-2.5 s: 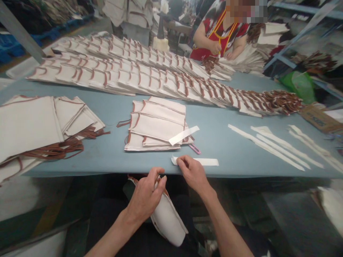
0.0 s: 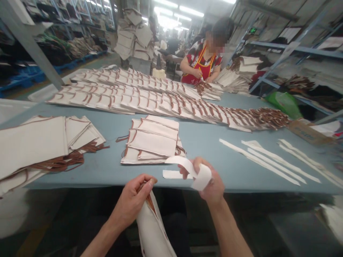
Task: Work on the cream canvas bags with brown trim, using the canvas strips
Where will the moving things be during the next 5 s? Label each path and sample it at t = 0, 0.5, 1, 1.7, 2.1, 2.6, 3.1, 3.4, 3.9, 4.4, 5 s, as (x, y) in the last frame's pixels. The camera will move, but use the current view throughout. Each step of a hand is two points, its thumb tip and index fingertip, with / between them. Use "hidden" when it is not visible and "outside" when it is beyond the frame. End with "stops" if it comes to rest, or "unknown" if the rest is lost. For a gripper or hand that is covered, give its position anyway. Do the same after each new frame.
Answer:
cream canvas bag with brown trim: (153, 227) outside outside outside outside outside outside (124, 254) (125, 235) stops
white canvas strip: (192, 169) (152, 224) (142, 251) (136, 204) (130, 203) (142, 192) (137, 222) (139, 230) (136, 221) (140, 213) (143, 215)
left hand: (154, 181)/(156, 188) (137, 212)/(156, 197) (135, 206)/(140, 213) (139, 214)/(134, 232) (130, 205)/(129, 226) (106, 196)/(129, 202) (108, 234)/(110, 254) (112, 227)/(112, 244) (126, 219)/(135, 226) (128, 216)/(141, 218) (127, 218)/(139, 217)
right hand: (204, 168)/(197, 175) (155, 231)/(163, 240) (171, 229)/(166, 254) (130, 211)/(127, 203) (130, 207)/(127, 207) (143, 189)/(141, 193) (137, 215)/(138, 224) (136, 223)/(143, 235) (137, 217)/(141, 226) (136, 208)/(139, 217) (135, 205)/(137, 213)

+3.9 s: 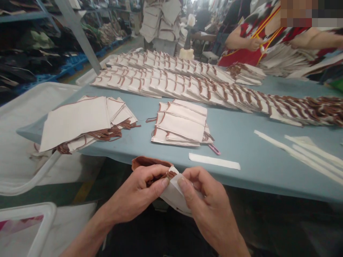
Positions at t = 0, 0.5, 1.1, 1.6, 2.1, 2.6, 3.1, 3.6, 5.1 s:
cream canvas bag with brown trim: (169, 191) (168, 190) (167, 192) (168, 192) (164, 188) (160, 198) (163, 200) (166, 201) (152, 219)
white canvas strip: (178, 183) (179, 178) (181, 180) (182, 180) (177, 183) (178, 202) (183, 207) (186, 206) (172, 232)
left hand: (170, 180)/(175, 188) (171, 178)/(181, 182) (169, 180)/(177, 181) (169, 177)/(173, 184) (158, 182)/(166, 191) (158, 181)/(163, 192) (171, 176)/(167, 192) (171, 188)/(169, 198) (154, 188)/(160, 196)
right hand: (180, 179)/(181, 188) (177, 173)/(179, 182) (175, 171)/(176, 178) (174, 173)/(175, 179) (166, 180)/(172, 183) (163, 179)/(169, 185) (163, 182)/(174, 185) (169, 182)/(176, 186) (165, 188)/(179, 189)

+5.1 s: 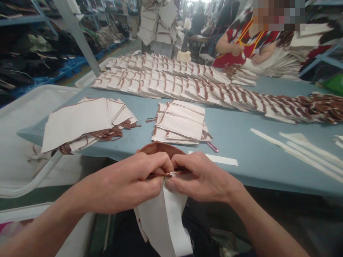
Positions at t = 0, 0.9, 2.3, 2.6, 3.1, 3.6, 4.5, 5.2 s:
cream canvas bag with brown trim: (157, 207) (164, 204) (168, 218) (169, 220) (165, 213) (166, 213) (167, 217) (163, 215)
white canvas strip: (176, 218) (173, 220) (183, 229) (184, 232) (186, 220) (188, 221) (186, 224) (180, 225)
left hand: (158, 180)/(163, 186) (161, 191)/(175, 191) (172, 197)/(165, 206) (174, 194)/(169, 204) (168, 182)/(170, 190) (169, 188)/(171, 194) (165, 184)/(164, 195) (165, 185)/(168, 194)
right hand: (168, 181)/(181, 181) (177, 171)/(179, 192) (187, 196)/(188, 207) (182, 193)/(191, 206) (179, 184)/(184, 194) (180, 194)/(186, 199) (183, 194)/(187, 201) (178, 195)/(184, 201)

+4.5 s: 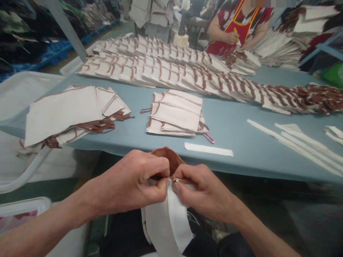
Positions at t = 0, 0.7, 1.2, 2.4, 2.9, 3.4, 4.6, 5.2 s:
cream canvas bag with brown trim: (159, 211) (155, 209) (153, 205) (155, 204) (158, 204) (158, 203) (157, 201) (154, 185)
white canvas strip: (179, 216) (172, 217) (170, 215) (172, 215) (175, 211) (171, 208) (173, 203) (179, 183)
left hand: (158, 177)/(156, 188) (157, 178)/(160, 187) (157, 174)/(156, 182) (163, 179)/(159, 188) (164, 180)/(165, 187) (171, 179)/(160, 190) (168, 176)/(162, 186) (150, 156)/(142, 164)
right hand: (177, 186)/(181, 193) (171, 187)/(177, 193) (172, 184)/(180, 190) (177, 183)/(178, 190) (181, 179)/(181, 186) (186, 175)/(178, 170) (172, 204)/(187, 214) (198, 187)/(185, 192)

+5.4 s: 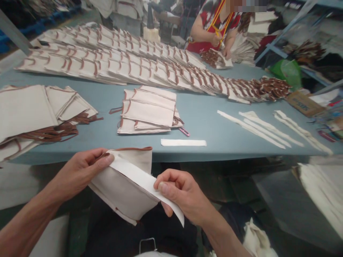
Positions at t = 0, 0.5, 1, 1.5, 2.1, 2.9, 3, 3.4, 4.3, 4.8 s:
cream canvas bag with brown trim: (124, 189) (125, 180) (122, 177) (131, 190) (125, 194) (121, 208) (121, 209) (119, 208) (121, 194) (121, 186)
white canvas strip: (148, 182) (147, 178) (138, 178) (141, 176) (148, 187) (160, 190) (161, 189) (151, 183) (144, 186) (134, 212)
left hand: (116, 160)/(109, 168) (119, 156)/(113, 162) (123, 155)/(120, 161) (128, 163)/(123, 171) (126, 162)/(122, 167) (138, 184)/(131, 186) (137, 182)/(129, 188) (135, 178)/(126, 182) (124, 181)/(119, 198) (118, 172)/(121, 184)
right hand: (157, 185)/(154, 192) (162, 186)/(160, 196) (152, 202)/(133, 193) (143, 187)/(135, 198) (133, 177)/(155, 186) (130, 183)/(143, 191) (132, 178)/(147, 189) (129, 181)/(138, 182) (144, 179)/(145, 195) (129, 192)/(136, 211)

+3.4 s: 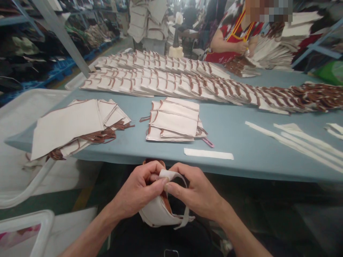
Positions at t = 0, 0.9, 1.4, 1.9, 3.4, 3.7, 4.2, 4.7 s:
cream canvas bag with brown trim: (158, 207) (156, 194) (158, 187) (153, 184) (157, 187) (157, 188) (158, 195) (164, 206)
white canvas strip: (185, 189) (175, 191) (174, 213) (173, 184) (174, 180) (175, 183) (169, 200) (164, 201)
left hand: (171, 182)/(162, 185) (159, 183)/(153, 198) (156, 174)/(156, 186) (158, 161)/(155, 179) (163, 176)/(163, 180) (160, 176)/(163, 183) (157, 184)/(160, 196) (157, 181)/(152, 191)
right hand: (166, 184)/(172, 186) (176, 184)/(174, 201) (171, 193)/(173, 213) (169, 175)/(172, 187) (165, 172)/(172, 184) (165, 174)/(172, 183) (159, 176)/(168, 185) (162, 171)/(172, 185)

